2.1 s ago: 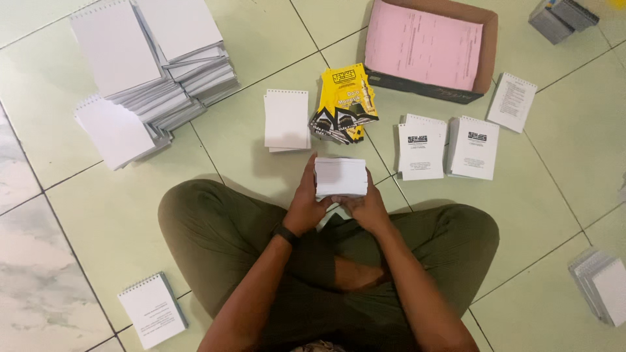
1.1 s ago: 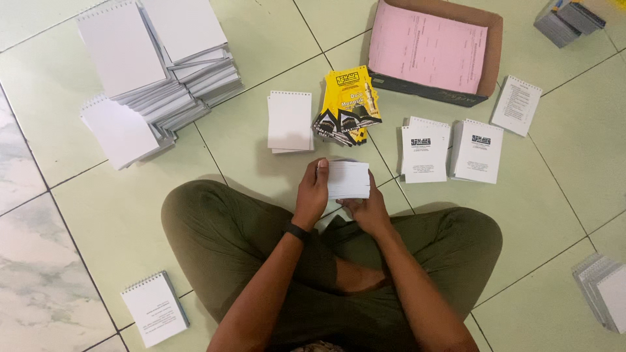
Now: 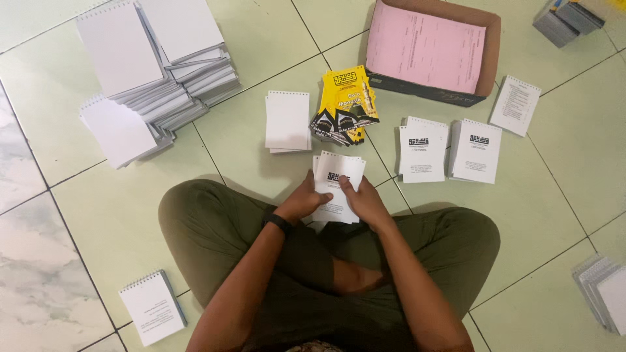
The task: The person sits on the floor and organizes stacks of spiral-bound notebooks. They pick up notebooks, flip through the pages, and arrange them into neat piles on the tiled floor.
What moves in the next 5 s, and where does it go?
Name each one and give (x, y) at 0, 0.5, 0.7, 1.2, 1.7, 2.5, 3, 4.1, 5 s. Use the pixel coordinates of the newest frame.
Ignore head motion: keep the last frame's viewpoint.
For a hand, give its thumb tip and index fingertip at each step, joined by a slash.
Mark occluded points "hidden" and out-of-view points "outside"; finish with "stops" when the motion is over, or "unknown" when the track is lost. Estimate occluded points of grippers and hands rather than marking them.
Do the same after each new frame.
left hand: (341, 193)/(314, 167) (340, 204)/(316, 164) (326, 199)/(309, 164) (326, 188)/(306, 164) (341, 190)/(341, 176) (330, 195)/(331, 180) (329, 188)/(326, 177) (335, 186)/(334, 168) (337, 183)/(333, 169)
right hand: (340, 173)/(344, 179) (334, 174)/(347, 175) (326, 174)/(347, 174) (331, 164)/(357, 159) (363, 171)/(358, 173) (362, 180)/(355, 179) (365, 180)/(358, 178) (361, 179)/(354, 179) (349, 193)/(353, 181)

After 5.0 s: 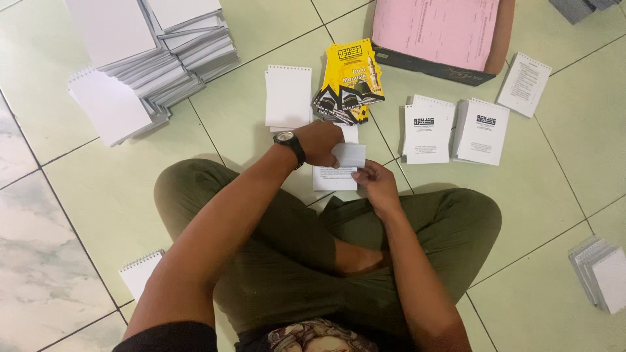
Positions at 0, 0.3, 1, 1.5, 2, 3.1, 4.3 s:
stack of white notebook pages with black logo: (337, 158) (338, 158) (338, 159) (339, 158) (339, 158) (338, 158) (338, 186)
left hand: (340, 162)/(336, 148) (341, 163)/(338, 146) (339, 165)/(338, 146) (340, 165)/(337, 146) (340, 167)/(336, 149) (338, 172)/(334, 158) (332, 161)/(322, 125)
right hand: (352, 173)/(356, 161) (351, 177)/(357, 161) (356, 180)/(357, 161) (366, 180)/(362, 169) (351, 175)/(360, 170) (388, 154)/(368, 171) (354, 174)/(363, 152)

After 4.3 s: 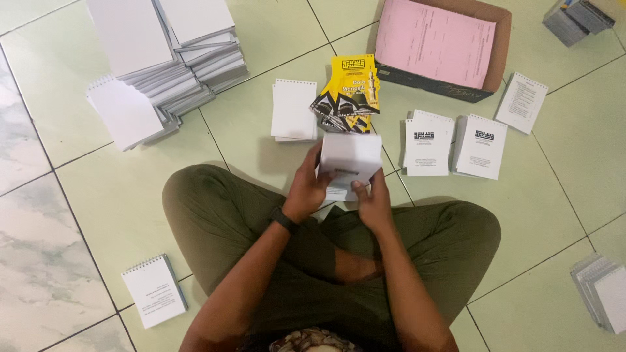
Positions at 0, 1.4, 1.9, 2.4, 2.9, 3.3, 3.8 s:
stack of white notebook pages with black logo: (339, 195) (344, 170) (346, 167) (341, 164) (341, 173) stops
stack of white notebook pages with black logo: (350, 162) (444, 171) (527, 201) (521, 202) stops
left hand: (333, 169)/(325, 135) (346, 216)/(351, 178) (352, 182)/(350, 173) (343, 189)/(349, 173) (346, 189)/(350, 164) (346, 180)/(350, 167) (347, 179)/(351, 167)
right hand: (355, 184)/(364, 163) (445, 193)/(464, 180) (520, 211)/(525, 216) (483, 187)/(493, 189) (377, 174)/(359, 187) (370, 174)/(357, 184) (370, 173)/(358, 183)

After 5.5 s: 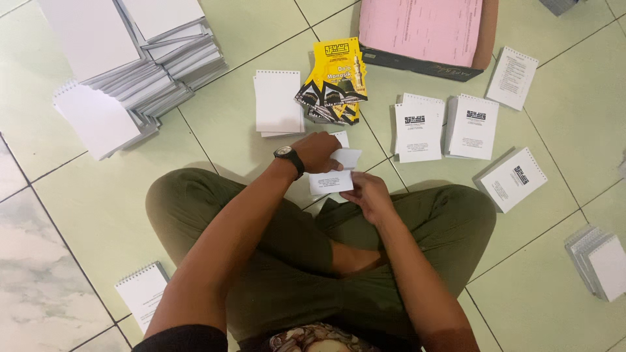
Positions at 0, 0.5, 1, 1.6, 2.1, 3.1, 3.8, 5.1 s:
stack of white notebook pages with black logo: (331, 163) (330, 167) (289, 117) (283, 126) (349, 172) (345, 164) stops
white notebook page set with black logo: hidden hidden (294, 182) (284, 180) (256, 171) stops
left hand: (342, 165)/(338, 152) (339, 171)/(341, 162) (282, 147)/(288, 122) (273, 162)/(281, 139) (359, 196)/(372, 183) (357, 168)/(350, 157) (359, 158)/(351, 152) (356, 158)/(350, 152)
right hand: (352, 172)/(348, 174) (351, 179)/(356, 171) (315, 171)/(314, 160) (301, 158)/(309, 146) (367, 148)/(360, 153) (380, 154)/(364, 165) (379, 157)/(362, 166) (359, 176)/(363, 167)

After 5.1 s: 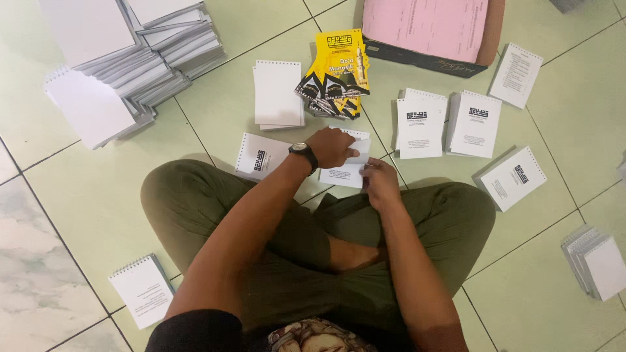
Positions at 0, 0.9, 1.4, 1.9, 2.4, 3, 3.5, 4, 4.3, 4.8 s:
stack of white notebook pages with black logo: (345, 158) (270, 98) (277, 120) (334, 161) (347, 155) (348, 158) stops
left hand: (358, 151)/(351, 145) (246, 123)/(238, 97) (253, 140)/(253, 120) (335, 177)/(351, 165) (352, 177)/(352, 162) (359, 157)/(351, 153) (357, 148)/(345, 161) (355, 144)/(341, 165) (355, 146)/(341, 166) (356, 159)/(348, 166)
right hand: (360, 170)/(364, 161) (296, 188)/(289, 170) (284, 179)/(295, 165) (386, 137)/(347, 155) (375, 144)/(361, 153) (385, 147)/(366, 158) stops

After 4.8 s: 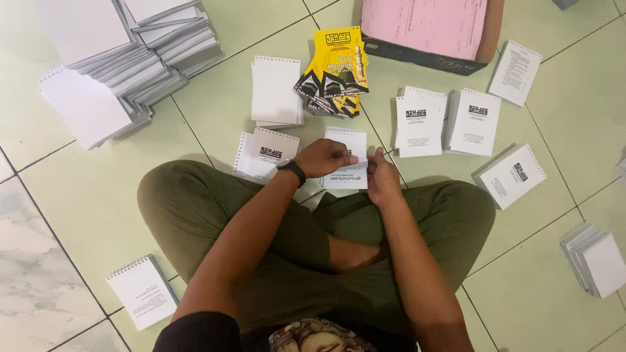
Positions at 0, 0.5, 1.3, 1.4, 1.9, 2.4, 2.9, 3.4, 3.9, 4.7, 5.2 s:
stack of white notebook pages with black logo: (345, 158) (345, 158) (344, 158) (344, 159) (347, 154) (346, 152) (337, 144) (263, 159) (266, 159) (271, 162) (271, 162)
left hand: (353, 158)/(345, 165) (355, 166)/(347, 164) (355, 162)/(346, 162) (351, 156)/(346, 160) (339, 160)/(323, 141) (327, 159)/(328, 143) (322, 154)/(317, 145) (294, 172)/(281, 166) (290, 176)/(285, 176) (405, 139)/(383, 122) (403, 129)/(397, 111)
right hand: (381, 148)/(362, 156) (382, 149)/(363, 157) (378, 148)/(360, 154) (364, 152)/(357, 154) (360, 159)/(367, 145) (356, 161)/(357, 151) (350, 159)/(359, 146) (283, 154)/(292, 143) (284, 154)/(291, 144) (421, 127)/(447, 124) (421, 128)/(436, 126)

